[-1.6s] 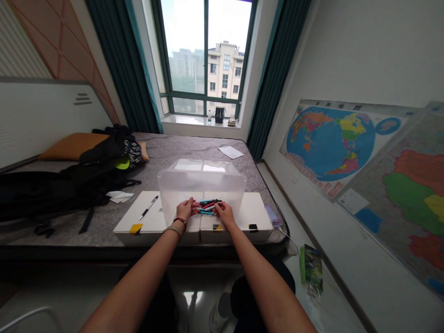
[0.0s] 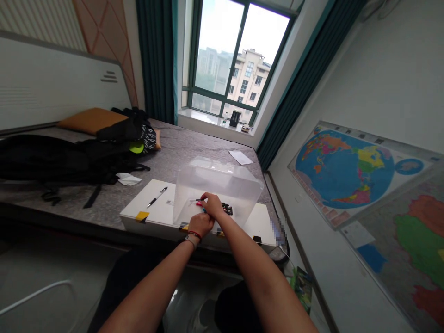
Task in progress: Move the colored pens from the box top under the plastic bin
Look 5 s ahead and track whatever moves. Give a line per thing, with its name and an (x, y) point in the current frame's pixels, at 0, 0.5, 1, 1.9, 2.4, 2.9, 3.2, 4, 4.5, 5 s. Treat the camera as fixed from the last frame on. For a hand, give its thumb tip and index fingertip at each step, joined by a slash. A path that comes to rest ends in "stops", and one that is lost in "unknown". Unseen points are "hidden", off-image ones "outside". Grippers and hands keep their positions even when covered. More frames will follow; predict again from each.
black and white pen: (157, 197) (157, 197) (157, 197) (158, 190) (214, 212) (215, 210) (215, 211) (215, 211) (215, 209) (213, 208)
left hand: (213, 216)/(209, 220) (214, 215)/(211, 220) (195, 208)/(194, 217) (155, 194)/(154, 194) (204, 217)/(206, 213) (213, 215)/(213, 210) (212, 214)/(212, 211) (212, 214)/(210, 211) (210, 212)/(209, 210) (209, 210)/(209, 209)
right hand: (202, 202)/(201, 199) (218, 209)/(215, 210) (220, 212)/(219, 217) (221, 213)/(219, 217) (227, 207)/(222, 218) (225, 207)/(219, 214) (226, 206)/(219, 214) (229, 205)/(223, 215) (230, 204)/(224, 212) (226, 197)/(223, 209)

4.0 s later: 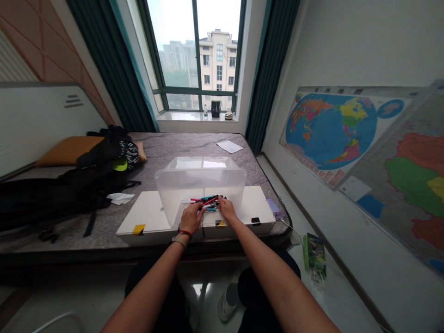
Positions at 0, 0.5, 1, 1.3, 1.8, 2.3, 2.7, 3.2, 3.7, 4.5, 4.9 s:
black and white pen: (207, 205) (207, 203) (205, 203) (206, 202) (206, 201) (205, 200) (201, 199) (196, 197) (192, 195) (196, 196) (206, 209)
left hand: (205, 209)/(204, 207) (203, 207)/(202, 206) (200, 206)/(202, 205) (199, 206)/(201, 205) (197, 206)/(200, 207) (197, 206)/(201, 206) (194, 205)/(197, 207) (189, 205)/(193, 205) (188, 201)/(191, 200) (198, 197)/(194, 196) (204, 210)/(206, 202)
right hand: (220, 196)/(217, 207) (220, 195)/(216, 204) (214, 189)/(215, 201) (208, 190)/(214, 202) (210, 193)/(209, 192) (207, 190)/(213, 199) (204, 190)/(205, 192) (206, 189)/(205, 189) (206, 194)/(204, 192) (212, 193)/(213, 206) (211, 198)/(213, 211)

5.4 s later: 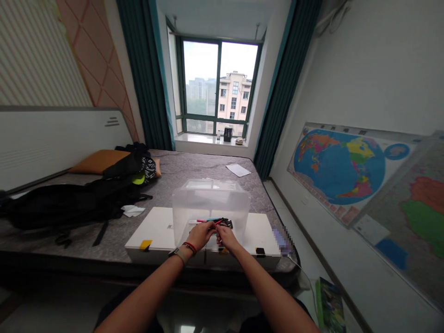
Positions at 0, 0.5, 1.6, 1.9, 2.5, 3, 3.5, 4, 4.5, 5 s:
black and white pen: (214, 231) (211, 232) (218, 227) (218, 226) (213, 221) (199, 223) (204, 219) (210, 222) stops
left hand: (215, 230)/(215, 228) (210, 236)/(212, 231) (217, 230)/(216, 227) (216, 228)/(217, 227) (211, 221)/(211, 224) (202, 221)/(202, 222) (207, 219)/(205, 220) (211, 222)/(211, 228) (214, 222)/(213, 225) (213, 218)/(213, 225)
right hand: (216, 223)/(215, 232) (214, 225)/(217, 238) (220, 223)/(221, 234) (219, 222)/(220, 230) (215, 214)/(215, 222) (227, 215)/(225, 214) (211, 214)/(215, 224) (211, 218)/(212, 225) (212, 214)/(214, 223) (213, 217)/(216, 221)

